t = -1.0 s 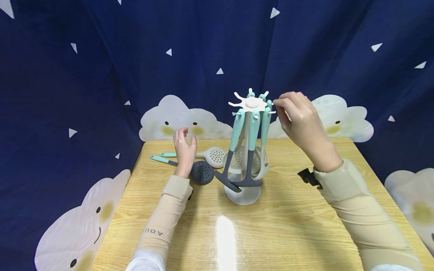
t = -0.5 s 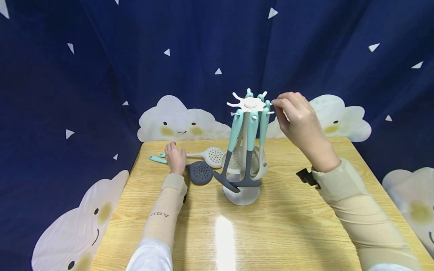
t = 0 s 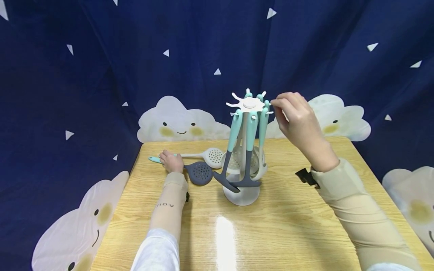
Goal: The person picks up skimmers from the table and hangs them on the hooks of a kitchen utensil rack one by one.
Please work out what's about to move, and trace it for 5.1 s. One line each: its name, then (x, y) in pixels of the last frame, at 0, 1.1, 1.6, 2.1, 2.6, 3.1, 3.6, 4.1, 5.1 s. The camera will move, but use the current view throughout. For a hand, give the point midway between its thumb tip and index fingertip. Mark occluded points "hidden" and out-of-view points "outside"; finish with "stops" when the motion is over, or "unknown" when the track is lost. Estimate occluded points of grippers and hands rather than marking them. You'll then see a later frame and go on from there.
dark gray skimmer with mint handle: (184, 166) (183, 166) (182, 167) (180, 168) (178, 170) (178, 165) (182, 154) (190, 143) (204, 141)
left hand: (174, 152) (176, 164) unknown

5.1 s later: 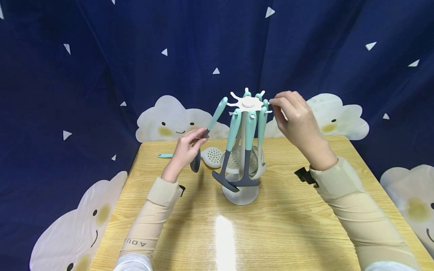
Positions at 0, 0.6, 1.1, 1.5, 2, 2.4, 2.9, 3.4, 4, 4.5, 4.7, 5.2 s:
dark gray skimmer with mint handle: (203, 141) (208, 142) (215, 144) (217, 145) (220, 145) stops
left hand: (208, 135) (214, 138) (220, 139) (222, 140) (225, 141) (225, 142) (219, 145) (212, 160) (223, 176) (228, 181) (229, 183) (234, 185)

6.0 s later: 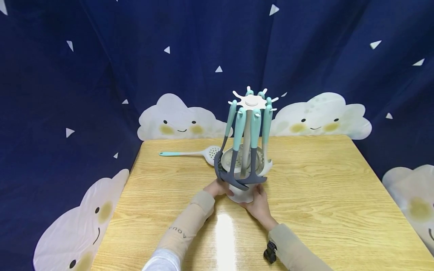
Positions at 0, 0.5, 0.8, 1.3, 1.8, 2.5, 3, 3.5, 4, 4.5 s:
left hand: (235, 184) (236, 185) (235, 186) (234, 187) (236, 190) (237, 189) (239, 189) (242, 191) (236, 187) (215, 176)
right hand: (249, 193) (249, 192) (249, 192) (249, 193) (251, 191) (253, 191) (255, 190) (255, 189) (255, 188) (280, 161)

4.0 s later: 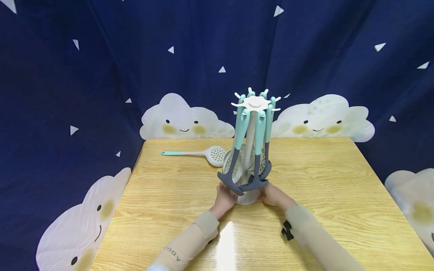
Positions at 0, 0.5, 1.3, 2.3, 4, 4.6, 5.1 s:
left hand: (238, 187) (217, 176) (199, 157) (192, 155) (188, 154) (188, 146) (197, 141)
right hand: (257, 189) (282, 162) (292, 107) (282, 99) stops

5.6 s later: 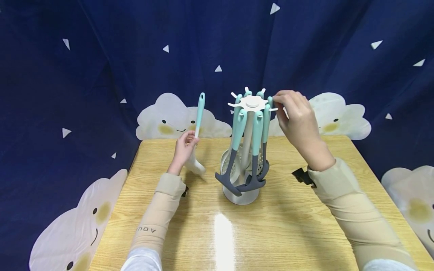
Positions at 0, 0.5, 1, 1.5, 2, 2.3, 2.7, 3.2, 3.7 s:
white skimmer with mint handle: (195, 141) (197, 136) (203, 139) (206, 141) (208, 143) (212, 144) (217, 147) (221, 148) (223, 148)
left hand: (200, 136) (202, 131) (206, 135) (209, 139) (212, 142) (216, 143) (220, 145) (224, 146) (226, 147)

